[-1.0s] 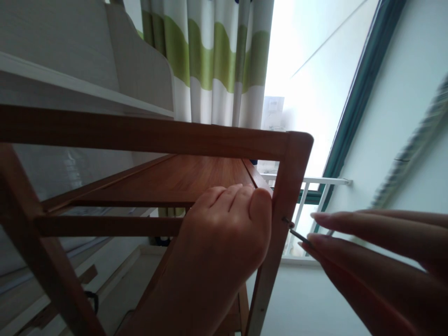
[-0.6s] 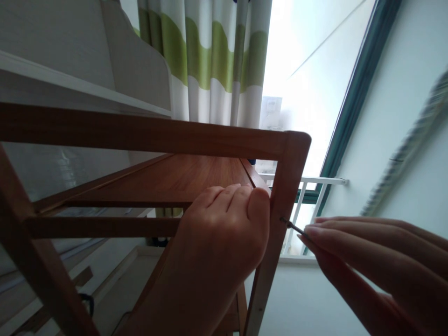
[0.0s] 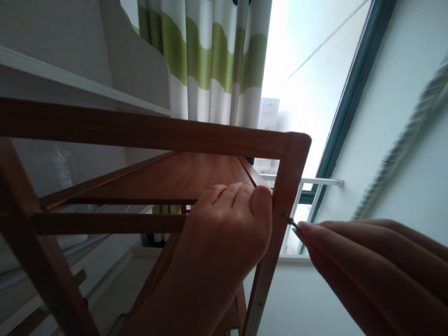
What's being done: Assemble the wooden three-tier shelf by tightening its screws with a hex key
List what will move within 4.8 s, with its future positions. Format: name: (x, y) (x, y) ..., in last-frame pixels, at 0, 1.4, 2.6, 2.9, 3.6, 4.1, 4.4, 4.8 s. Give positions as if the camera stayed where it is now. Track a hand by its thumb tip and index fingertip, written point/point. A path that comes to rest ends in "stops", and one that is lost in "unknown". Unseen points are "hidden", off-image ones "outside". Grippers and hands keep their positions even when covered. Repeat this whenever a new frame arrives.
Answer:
L-shaped metal hex key: (297, 227) (286, 268) (278, 255) (285, 249) (303, 234) (316, 223) (304, 232) (287, 258)
small dark screw: (288, 218) (279, 224) (280, 222) (281, 221) (283, 220) (284, 220) (287, 219) (279, 221)
left hand: (257, 199)/(259, 205) (247, 201)/(257, 215) (248, 195)/(254, 209) (245, 201)/(256, 207) (244, 198)/(252, 201) (244, 200)/(251, 206) (245, 198)/(250, 208) (245, 200)/(250, 203)
right hand: (324, 298)/(313, 252) (307, 267)/(289, 243) (330, 307)/(294, 245) unknown

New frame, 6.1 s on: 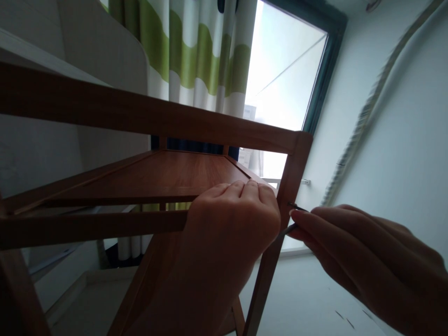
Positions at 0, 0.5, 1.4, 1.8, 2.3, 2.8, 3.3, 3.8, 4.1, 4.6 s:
L-shaped metal hex key: (293, 227) (293, 226) (297, 223) (297, 223) (287, 213) (300, 181) (320, 190) (317, 213) (314, 225) (295, 228)
left hand: (252, 196)/(258, 190) (252, 196)/(260, 189) (249, 198)/(259, 196) (248, 203)/(260, 207) (238, 218)/(250, 214) (239, 218)/(255, 204) (242, 218)/(259, 199) (236, 218)/(256, 201) (238, 218)/(254, 207) (241, 218)/(253, 210)
right hand: (315, 248)/(291, 232) (307, 235)/(288, 230) (306, 242)/(254, 181) (305, 240)/(258, 171) (298, 229)/(256, 172) (290, 195)/(317, 143) (295, 202)/(325, 166) (316, 219)/(342, 195) (314, 237)/(347, 216) (273, 265)/(264, 260)

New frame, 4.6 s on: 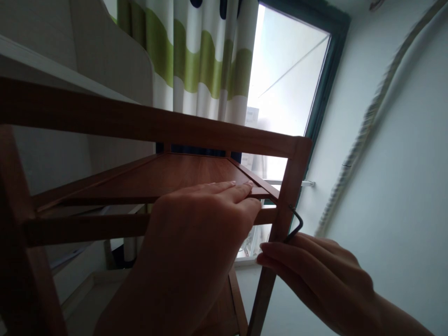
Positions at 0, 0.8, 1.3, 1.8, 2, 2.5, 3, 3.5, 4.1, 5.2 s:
L-shaped metal hex key: (296, 231) (309, 209) (319, 215) (313, 223) (304, 230) (296, 226) (310, 205) (314, 222) (294, 228) hidden
left hand: (243, 220)/(255, 212) (241, 220)/(248, 218) (240, 218)/(261, 201) (233, 216)/(255, 204) (234, 218)/(253, 204) (242, 214)/(255, 206) (241, 217)/(256, 209) (235, 215)/(256, 205) (249, 217)/(259, 205) unknown
right hand: (275, 266)/(266, 262) (306, 188)/(313, 189) (336, 205)/(343, 198) (323, 236)/(326, 227) (309, 255)/(301, 253) (308, 261)/(302, 295) (303, 186)/(309, 185) (326, 228)/(337, 232) (282, 246)/(297, 268) (304, 195)/(301, 212)

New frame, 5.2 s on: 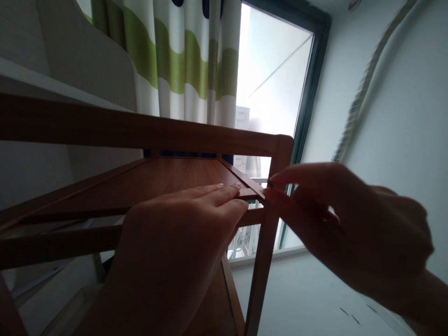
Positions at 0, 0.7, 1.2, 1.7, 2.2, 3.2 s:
L-shaped metal hex key: hidden (296, 215) (274, 226) (269, 220) (275, 177) (297, 199)
right hand: (287, 194)/(285, 211) (307, 221)/(305, 214) (271, 251)/(280, 262) (270, 224)/(272, 217) (280, 195)/(280, 161) (302, 180)/(292, 181)

